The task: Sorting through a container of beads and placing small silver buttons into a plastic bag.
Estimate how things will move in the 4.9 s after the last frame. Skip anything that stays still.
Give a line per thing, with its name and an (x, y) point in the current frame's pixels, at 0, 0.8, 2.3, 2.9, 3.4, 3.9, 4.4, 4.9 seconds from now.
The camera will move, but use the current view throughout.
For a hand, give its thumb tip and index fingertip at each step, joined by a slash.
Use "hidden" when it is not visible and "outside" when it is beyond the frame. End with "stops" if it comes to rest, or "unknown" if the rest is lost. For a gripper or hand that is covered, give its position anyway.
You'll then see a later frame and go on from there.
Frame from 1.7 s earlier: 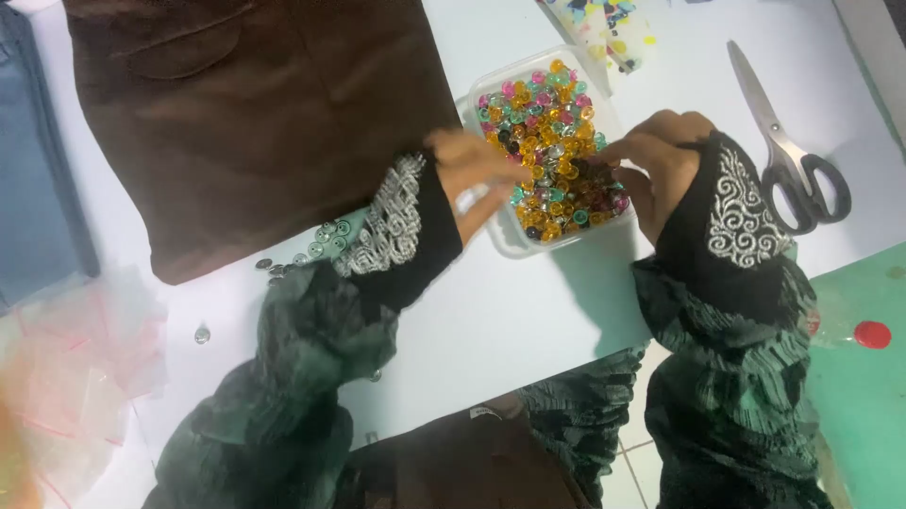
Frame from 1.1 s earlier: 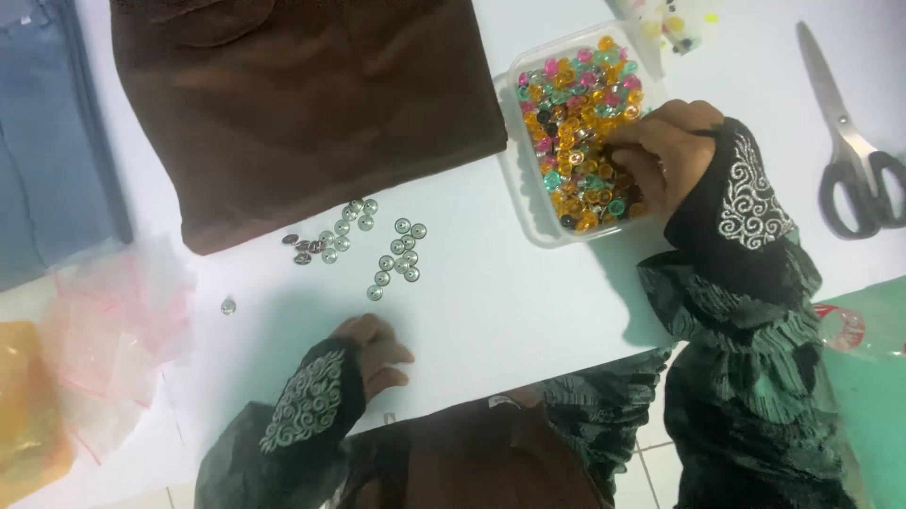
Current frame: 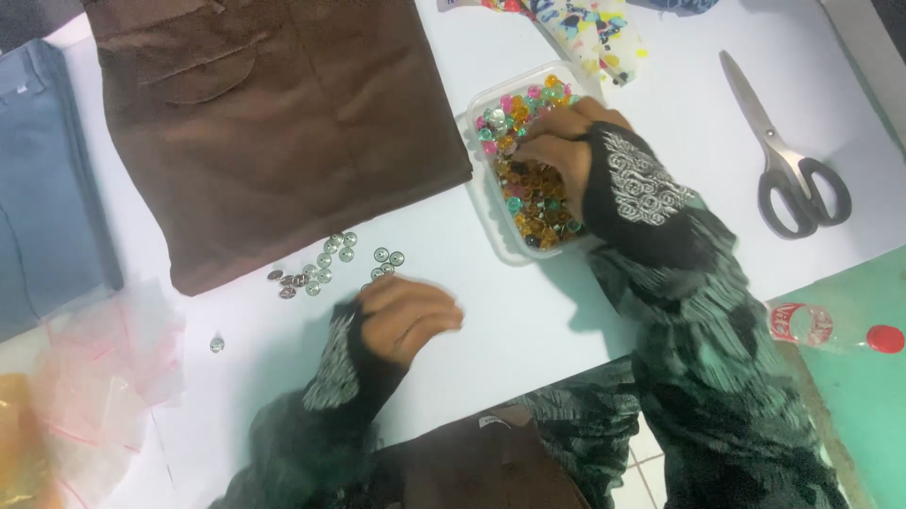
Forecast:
left hand: (448, 319)/(457, 321) (533, 252)/(529, 249) stops
right hand: (545, 172)/(520, 150) (551, 167)/(533, 159) (550, 189)/(548, 175) (545, 187)/(541, 168) (537, 192)/(536, 173) (556, 180)/(553, 174) (614, 238)/(576, 228) (566, 196)/(550, 197)

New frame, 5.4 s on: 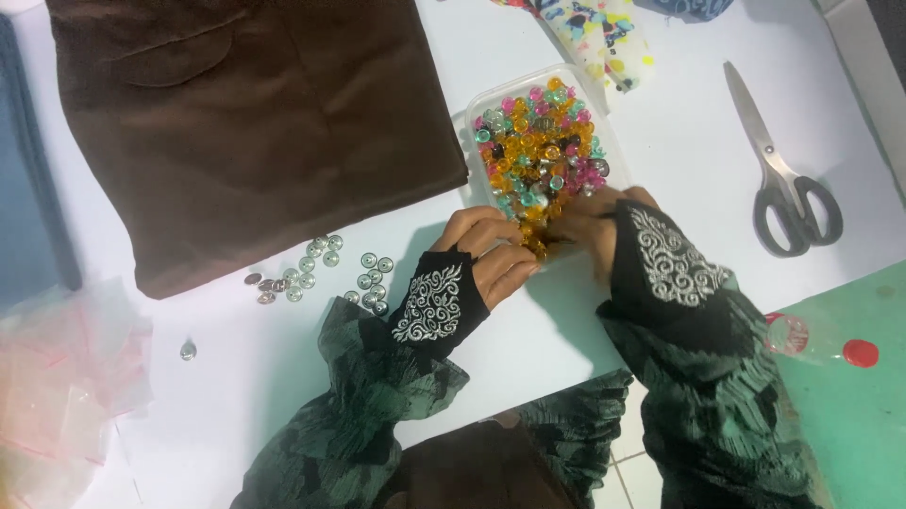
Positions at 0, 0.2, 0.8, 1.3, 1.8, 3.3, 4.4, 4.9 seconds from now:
right hand: (572, 220)/(549, 226) (561, 187)/(540, 191) (590, 214)/(593, 199) (595, 191)/(590, 185) (528, 222)/(534, 208) (569, 199)/(553, 187) (565, 212)/(575, 195) (566, 215)/(569, 221)

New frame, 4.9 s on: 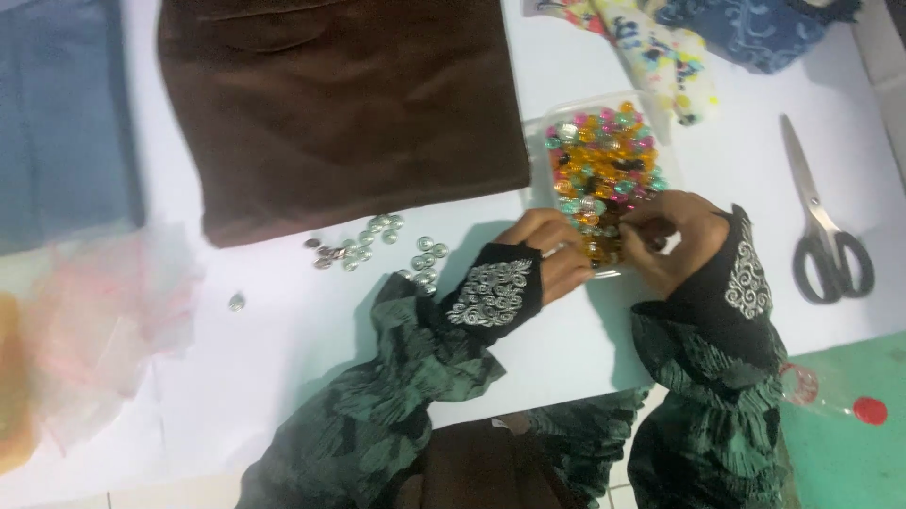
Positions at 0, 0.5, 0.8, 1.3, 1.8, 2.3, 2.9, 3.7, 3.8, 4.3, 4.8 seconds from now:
small silver button: (236, 301) (236, 301) (236, 301) (236, 301) (271, 286) (307, 278) (296, 276) hidden hidden hidden hidden
bunch of silver buttons: (354, 245) (354, 245) (354, 245) (354, 245) (354, 245) (354, 245) (349, 243) (330, 267) (327, 266) (314, 268) (322, 268)
left hand: (581, 261)/(580, 249) (329, 256)/(328, 241) (250, 281)/(245, 266) (240, 304)/(229, 288) (284, 287)/(276, 278) (314, 280)/(316, 270) (344, 281)/(328, 222) (310, 276)/(302, 277) (308, 277)/(295, 282) (292, 273)/(289, 262) (316, 277)/(311, 271)
right hand: (625, 228)/(625, 235) (509, 261)/(503, 265) (424, 305)/(419, 302) (413, 312)/(401, 304) (426, 218)/(401, 219) (438, 238)/(423, 240) (406, 234)/(381, 201) (344, 261)/(329, 247) (343, 261)/(331, 249) (341, 276)/(329, 263) (314, 263)/(303, 251)

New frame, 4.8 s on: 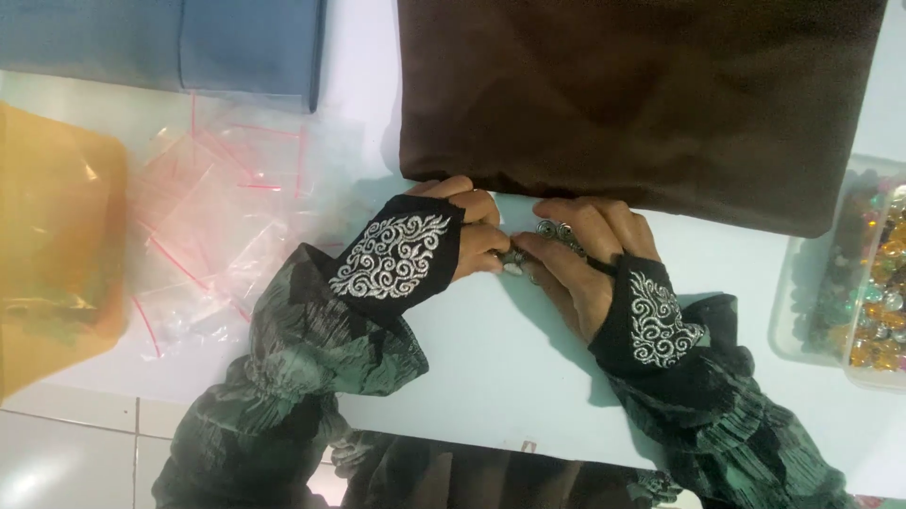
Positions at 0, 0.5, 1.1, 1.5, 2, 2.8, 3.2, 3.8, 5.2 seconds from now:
bunch of silver buttons: (614, 310) (614, 310) (614, 310) (614, 310) (614, 310) (623, 306) (609, 305) (669, 313) (622, 297)
left hand: (502, 255)/(497, 244) (495, 229)/(487, 226) (481, 271)/(469, 239) (486, 278)/(489, 226) (504, 295)/(519, 216) (569, 337)/(584, 302) (589, 335)/(601, 301) (648, 375)/(685, 346) (819, 397)/(885, 390)
right hand: (525, 248)/(527, 232) (519, 235)/(522, 229) (518, 271)/(529, 263) (513, 279)/(517, 280) (563, 298)/(576, 209) (668, 292)/(656, 259) (636, 312)/(635, 283) (769, 355)/(778, 330) outside

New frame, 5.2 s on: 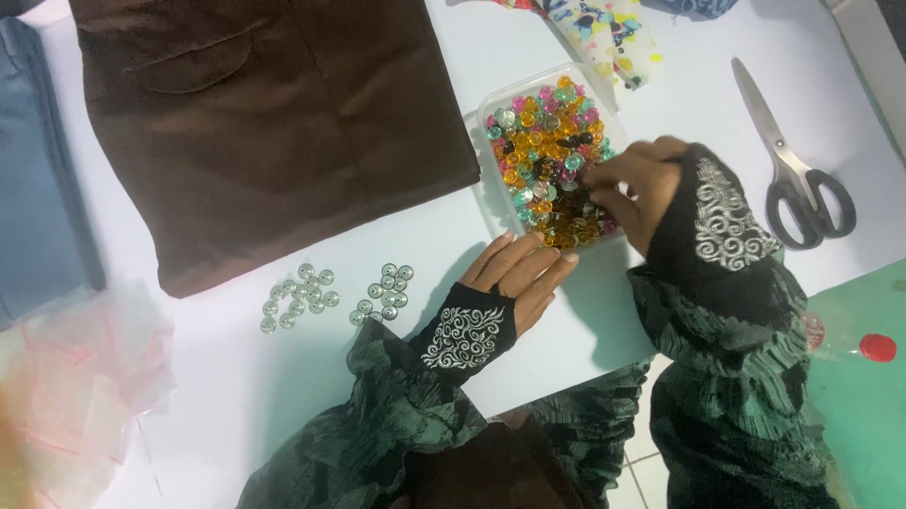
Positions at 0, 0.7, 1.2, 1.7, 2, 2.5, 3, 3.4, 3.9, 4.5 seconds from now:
left hand: (551, 289)/(569, 260) (547, 277)/(568, 261) (551, 274)/(569, 260) (546, 274)/(566, 260) (543, 274)/(567, 260) (548, 290)/(562, 267) (547, 276)/(564, 259) (551, 280)/(564, 265) (384, 366)/(385, 352) (352, 365)/(341, 333)
right hand: (590, 190)/(585, 178) (582, 201)/(577, 193) (569, 195)/(558, 193) (603, 181)/(587, 170) (614, 159)/(589, 135) (570, 195)/(562, 176) (553, 136)/(541, 124) (549, 126)/(536, 126) (381, 332)/(362, 335) (380, 266)/(358, 274)

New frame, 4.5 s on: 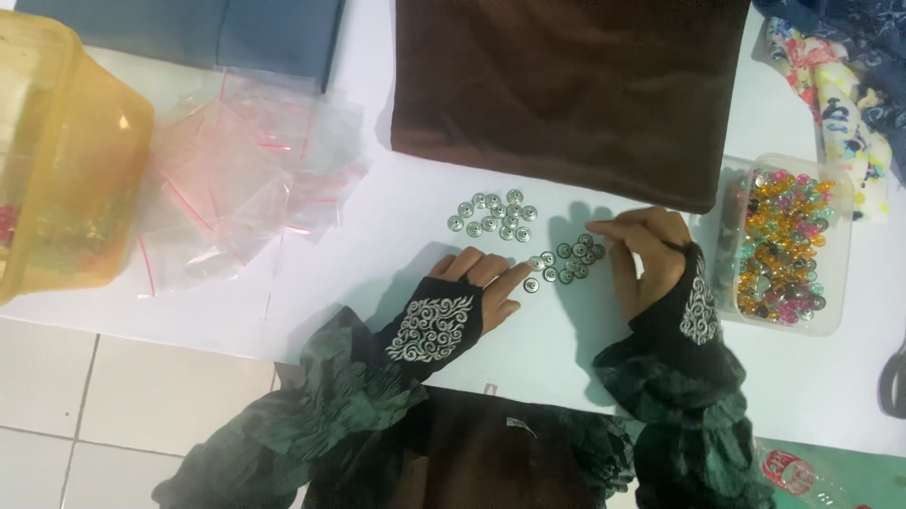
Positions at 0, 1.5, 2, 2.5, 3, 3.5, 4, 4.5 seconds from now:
small clear zip bag: hidden hidden hidden hidden (232, 211) (236, 218) (359, 272) (423, 292)
left hand: (516, 303)/(525, 270) (456, 267)/(454, 229) (225, 196)/(191, 150) (248, 195)/(233, 174) (215, 198)/(179, 155) (220, 231)/(212, 205) (351, 281)/(351, 272) (426, 284)/(403, 294)
right hand: (611, 235)/(590, 230) (548, 285)/(544, 244) (334, 268)/(316, 222) (228, 193)/(168, 151) (207, 184)/(203, 179) (266, 206)/(272, 206) (394, 288)/(408, 248) (428, 329)/(418, 316)

